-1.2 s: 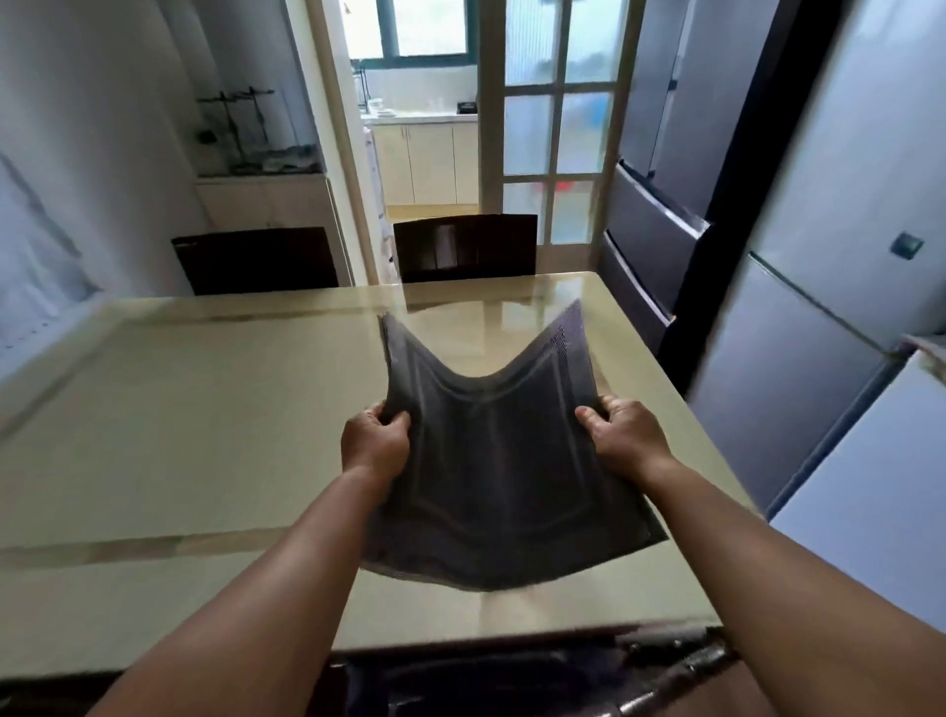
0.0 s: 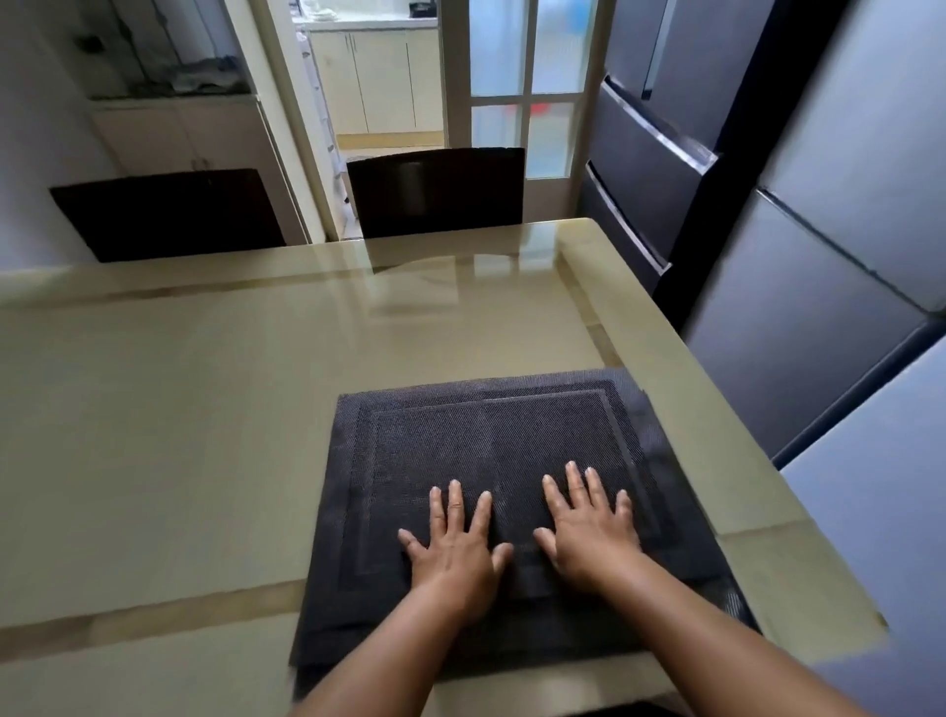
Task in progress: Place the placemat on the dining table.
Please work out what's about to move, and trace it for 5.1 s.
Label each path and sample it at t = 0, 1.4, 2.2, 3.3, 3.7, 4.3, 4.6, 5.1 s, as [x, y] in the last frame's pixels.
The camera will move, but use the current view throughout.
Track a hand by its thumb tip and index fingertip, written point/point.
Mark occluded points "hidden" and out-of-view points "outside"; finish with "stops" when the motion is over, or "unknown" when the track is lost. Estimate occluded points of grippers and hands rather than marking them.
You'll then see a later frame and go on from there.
dark gray woven placemat: [503, 510] [473, 294] [475, 286] stops
dark gray woven placemat: hidden hidden [511, 510] [141, 422] [141, 370] [163, 326] [144, 322] [143, 322]
left hand: [506, 538]/[484, 486] [472, 331]/[477, 312] [484, 517]/[460, 466] [101, 492]/[115, 458] [108, 433]/[116, 407] [131, 376]/[136, 354] [140, 384]/[143, 362] [294, 460]/[300, 432]
right hand: [533, 522]/[548, 468] [491, 324]/[497, 304] [488, 504]/[480, 467] [147, 508]/[148, 465] [141, 420]/[152, 391] [152, 366]/[168, 343] [150, 373]/[149, 353] [294, 445]/[298, 431]

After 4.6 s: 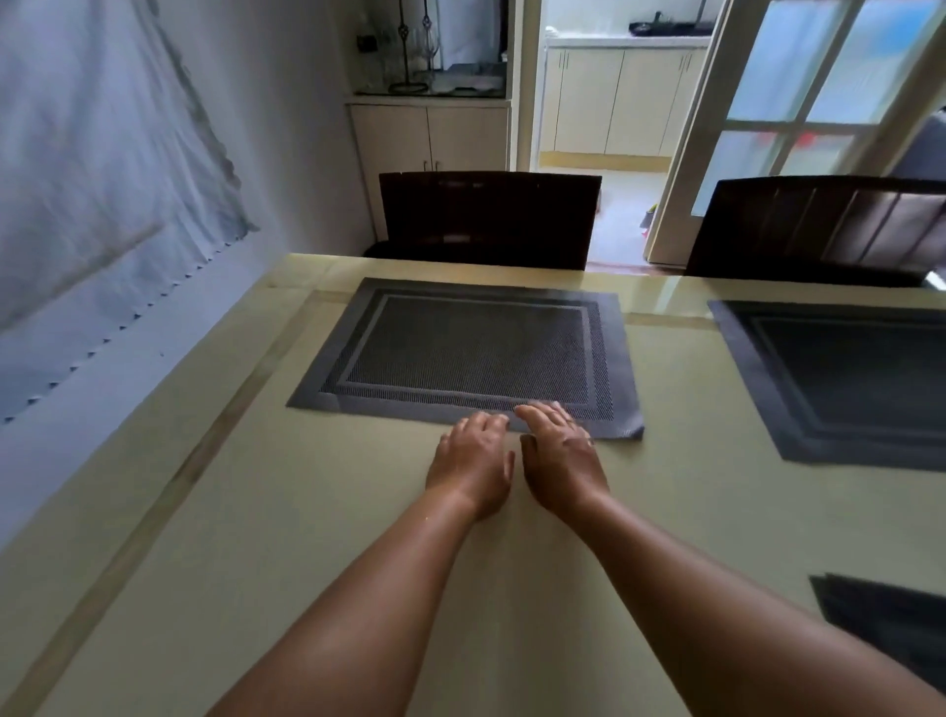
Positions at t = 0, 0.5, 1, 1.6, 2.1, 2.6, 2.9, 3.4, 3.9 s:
dark gray woven placemat: [894, 628] [894, 628] outside outside [451, 689] [416, 651] [408, 642] [318, 620] [318, 620]
dark gray woven placemat: hidden hidden hidden outside outside outside outside outside [898, 704]
left hand: [511, 445]/[504, 411] [887, 708]/[859, 638] outside outside outside outside/[369, 701] outside/[378, 707] outside outside
right hand: [524, 433]/[514, 401] [870, 669]/[844, 630] outside outside outside outside outside outside outside

